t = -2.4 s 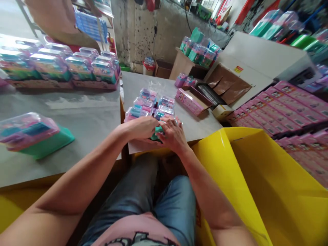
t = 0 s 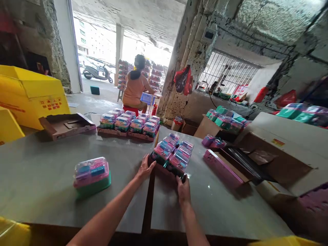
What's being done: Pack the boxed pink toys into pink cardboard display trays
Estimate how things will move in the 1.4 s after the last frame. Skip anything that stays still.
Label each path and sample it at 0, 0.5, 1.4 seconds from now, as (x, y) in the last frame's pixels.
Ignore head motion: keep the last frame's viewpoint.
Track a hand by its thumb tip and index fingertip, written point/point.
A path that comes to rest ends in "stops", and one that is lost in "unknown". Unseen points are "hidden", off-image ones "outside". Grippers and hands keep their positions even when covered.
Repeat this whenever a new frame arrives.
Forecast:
pink display tray full of boxed toys: (172, 157) (172, 137) (172, 137)

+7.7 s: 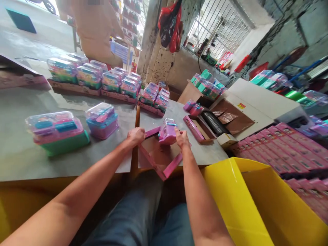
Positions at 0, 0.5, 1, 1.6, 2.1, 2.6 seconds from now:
pink cardboard display tray: (160, 152) (163, 158) (164, 162) (165, 156) (165, 159) (168, 161)
pink and blue toy with clear lid: (168, 132) (179, 135) (170, 131) stops
left hand: (146, 134)/(144, 135) (160, 137)/(152, 136) (157, 137)/(156, 135) (169, 135)/(177, 128) (144, 123)/(145, 108) (123, 119)/(105, 109)
right hand: (174, 127)/(178, 131) (179, 137)/(185, 131) (166, 138)/(173, 133) (167, 139)/(174, 135) (166, 139)/(174, 135) (172, 143)/(176, 141)

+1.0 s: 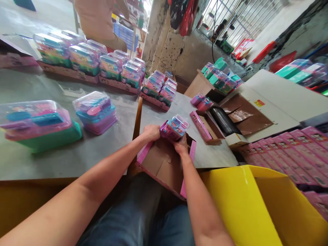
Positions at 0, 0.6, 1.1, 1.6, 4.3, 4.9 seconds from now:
pink cardboard display tray: (167, 163) (168, 159) (168, 161) (170, 164) (166, 156) (165, 155)
pink and blue toy with clear lid: (96, 113) (96, 113) (96, 113) (94, 118) (213, 147) (227, 194)
left hand: (159, 134)/(159, 132) (174, 135)/(184, 127) (146, 118)/(148, 101) (121, 112)/(101, 100) (161, 131)/(159, 129) (166, 131)/(159, 129)
right hand: (170, 137)/(179, 131) (171, 137)/(179, 132) (170, 137)/(179, 133) (176, 142)/(181, 140) (203, 138)/(222, 137) unknown

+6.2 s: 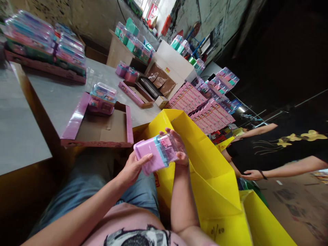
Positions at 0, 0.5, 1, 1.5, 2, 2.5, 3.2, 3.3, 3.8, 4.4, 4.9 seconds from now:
pink and blue toy with clear lid: (155, 153) (156, 165) (158, 157) (157, 156) (157, 156) (134, 113) (110, 117) (112, 116) (115, 116) (123, 114) (116, 107)
left hand: (152, 153)/(148, 141) (151, 153)/(164, 162) (155, 164)/(151, 141) (152, 158)/(156, 146) (149, 150)/(155, 145) (126, 114)/(124, 103) (113, 103)/(118, 92) (114, 103)/(118, 92) (111, 104)/(117, 92) (108, 104)/(115, 91) (104, 102)/(112, 89)
right hand: (176, 153)/(170, 133) (175, 159)/(161, 129) (166, 141)/(163, 134) (168, 145)/(163, 136) (170, 144)/(164, 136) (134, 118)/(137, 107) (112, 121)/(124, 105) (111, 120)/(123, 99) (115, 120)/(112, 100) (125, 116)/(124, 100) (116, 110)/(115, 98)

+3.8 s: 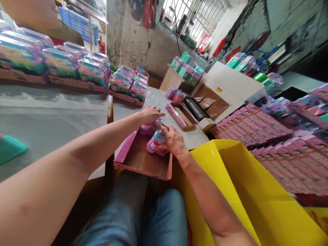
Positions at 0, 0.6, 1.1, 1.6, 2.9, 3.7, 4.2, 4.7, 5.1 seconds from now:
pink cardboard display tray: (145, 153) (145, 153) (145, 153) (145, 153) (154, 142) (154, 143) (153, 141) (160, 143) (165, 144)
pink and blue toy with clear lid: (149, 125) (151, 124) (148, 122) (148, 122) (141, 114) (141, 117) (140, 115) (157, 113) (177, 110)
pink and blue toy with clear lid: (159, 141) (166, 139) (161, 132) (165, 130) (164, 127) (162, 123) (160, 120) (158, 119) (164, 122)
left hand: (158, 127)/(165, 116) (155, 127)/(164, 115) (152, 126)/(161, 114) (153, 125)/(160, 113) (137, 132)/(127, 116) (141, 129)/(134, 113) (140, 129)/(133, 113) unknown
right hand: (158, 145)/(160, 125) (168, 143)/(170, 125) (161, 136)/(162, 124) (156, 141)/(153, 137) (135, 119)/(153, 108) (151, 126)/(175, 124) (151, 127)/(170, 119) (154, 129)/(163, 122) (168, 124)/(166, 129)

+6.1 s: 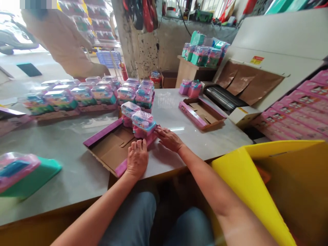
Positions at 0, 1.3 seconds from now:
pink cardboard display tray: (119, 145) (128, 148)
left hand: (146, 150)/(147, 140) (150, 153)/(154, 153)
right hand: (161, 140)/(152, 134) (165, 146)/(162, 146)

